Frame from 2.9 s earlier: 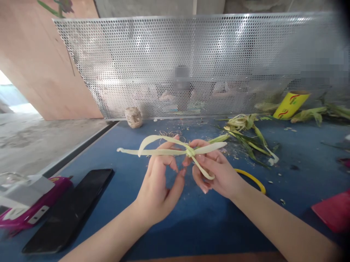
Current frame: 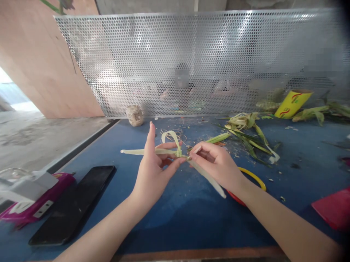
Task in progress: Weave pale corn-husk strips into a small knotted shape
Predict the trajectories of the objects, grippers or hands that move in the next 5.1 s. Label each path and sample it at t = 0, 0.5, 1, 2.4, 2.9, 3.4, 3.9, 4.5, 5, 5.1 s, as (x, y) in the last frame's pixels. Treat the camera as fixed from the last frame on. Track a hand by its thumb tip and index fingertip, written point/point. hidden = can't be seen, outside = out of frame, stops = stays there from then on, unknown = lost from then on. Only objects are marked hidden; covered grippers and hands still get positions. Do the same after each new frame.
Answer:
knotted pale corn-husk strips: (179, 154) (180, 156) (183, 159) (184, 162) (185, 161) (185, 162) (183, 162) (181, 168) (191, 171) (190, 170)
left hand: (185, 159)/(151, 125) (186, 160)/(156, 125) (188, 165)/(163, 127) (190, 168)/(163, 130) (191, 166)/(164, 129) (186, 157)/(168, 132) (185, 159)/(156, 123) (191, 175)/(172, 132) (193, 172)/(159, 130) (193, 171)/(160, 131)
right hand: (190, 155)/(192, 160) (188, 156)/(196, 161) (187, 158)/(194, 160) (188, 165)/(190, 168) (188, 161)/(197, 149) (188, 159)/(192, 148) (191, 162)/(185, 148) (186, 168)/(180, 172) (189, 164)/(180, 139) (190, 164)/(186, 134)

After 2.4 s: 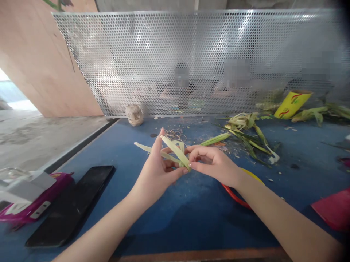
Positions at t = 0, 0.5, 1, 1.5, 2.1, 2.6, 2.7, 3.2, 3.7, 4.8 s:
knotted pale corn-husk strips: (184, 162) (185, 161) (185, 162) (183, 162) (181, 169) (191, 172) (190, 170) (190, 177) (189, 176) (191, 173)
left hand: (190, 168)/(163, 130) (191, 167)/(163, 128) (186, 158)/(168, 132) (185, 159)/(155, 122) (192, 176)/(172, 132) (194, 172)/(159, 129) (193, 171)/(160, 131) (193, 173)/(171, 143) (193, 168)/(180, 145) (193, 180)/(179, 143)
right hand: (188, 166)/(191, 169) (188, 162)/(197, 149) (188, 159)/(193, 149) (191, 162)/(186, 148) (186, 168)/(180, 173) (189, 165)/(180, 139) (191, 165)/(186, 134) (198, 174)/(176, 168) (196, 169)/(186, 169) (195, 170)/(190, 175)

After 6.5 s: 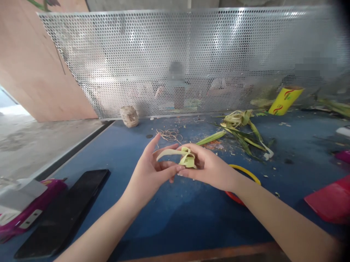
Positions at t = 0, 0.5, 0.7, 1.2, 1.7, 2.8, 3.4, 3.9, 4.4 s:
knotted pale corn-husk strips: (187, 158) (188, 155) (188, 154) (189, 152) (191, 153) (189, 150) (185, 170) (178, 163) (175, 159)
left hand: (184, 165)/(160, 133) (188, 169)/(168, 137) (186, 166)/(166, 133) (176, 159)/(159, 127) (179, 160)/(164, 138) (172, 163)/(156, 128) (180, 163)/(165, 135) (163, 147)/(156, 139) (159, 144)/(147, 134)
right hand: (179, 173)/(172, 153) (182, 163)/(176, 151) (182, 161)/(177, 151) (183, 160)/(178, 152) (185, 163)/(178, 150) (188, 163)/(179, 141) (185, 173)/(174, 145) (181, 165)/(169, 159) (189, 161)/(177, 155)

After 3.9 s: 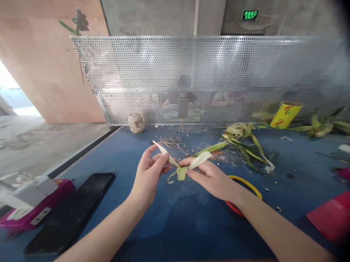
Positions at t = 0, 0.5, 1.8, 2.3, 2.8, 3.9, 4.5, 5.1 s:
knotted pale corn-husk strips: (182, 170) (180, 165) (189, 174) (187, 186) (191, 193) (194, 203) (181, 162) (182, 164)
left hand: (170, 153)/(163, 146) (166, 150)/(156, 141) (169, 154)/(173, 163) (181, 169)/(164, 196) (185, 174)/(202, 214) (197, 206)/(203, 207) (179, 170)/(152, 142) (185, 171)/(165, 148)
right hand: (185, 171)/(175, 165) (193, 168)/(181, 161) (197, 159)/(187, 161) (197, 174)/(197, 184) (195, 174)/(195, 188) (184, 203)/(165, 190) (194, 157)/(190, 145) (186, 168)/(182, 154)

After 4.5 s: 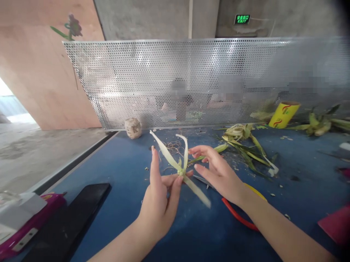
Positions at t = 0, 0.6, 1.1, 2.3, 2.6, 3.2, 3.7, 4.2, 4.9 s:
knotted pale corn-husk strips: (181, 172) (183, 174) (186, 175) (188, 184) (188, 175) (187, 173) (185, 178) (184, 179) (186, 181)
left hand: (179, 181)/(149, 151) (186, 181)/(164, 156) (184, 184)/(156, 150) (193, 186)/(172, 152) (193, 183)/(177, 159) (185, 170)/(184, 169) (188, 172)/(182, 162) (187, 171)/(190, 183) (191, 186)/(172, 148)
right hand: (196, 166)/(190, 152) (187, 178)/(182, 163) (185, 183)/(180, 177) (188, 187)/(187, 180) (187, 175)/(188, 176) (188, 170)/(186, 174) (185, 179)/(184, 181) (187, 184)/(180, 174) (190, 183)/(185, 166)

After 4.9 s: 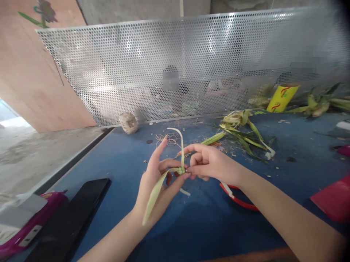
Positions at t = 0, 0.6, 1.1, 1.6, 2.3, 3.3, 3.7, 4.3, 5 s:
knotted pale corn-husk strips: (182, 170) (183, 175) (180, 178) (182, 183) (183, 175) (182, 172) (182, 169) (189, 169) (192, 172)
left hand: (186, 175)/(166, 139) (192, 175)/(170, 142) (182, 169)/(173, 147) (185, 175)/(178, 149) (179, 163)/(188, 158) (178, 165)/(180, 151) (172, 160)/(179, 151) (196, 177)/(185, 154) (195, 172)/(202, 178)
right hand: (185, 172)/(180, 156) (184, 167)/(181, 166) (183, 168)/(187, 170) (183, 166)/(186, 166) (186, 160)/(189, 164) (180, 179)/(185, 165) (181, 172)/(189, 160) (185, 159)/(189, 159) (183, 163)/(186, 159)

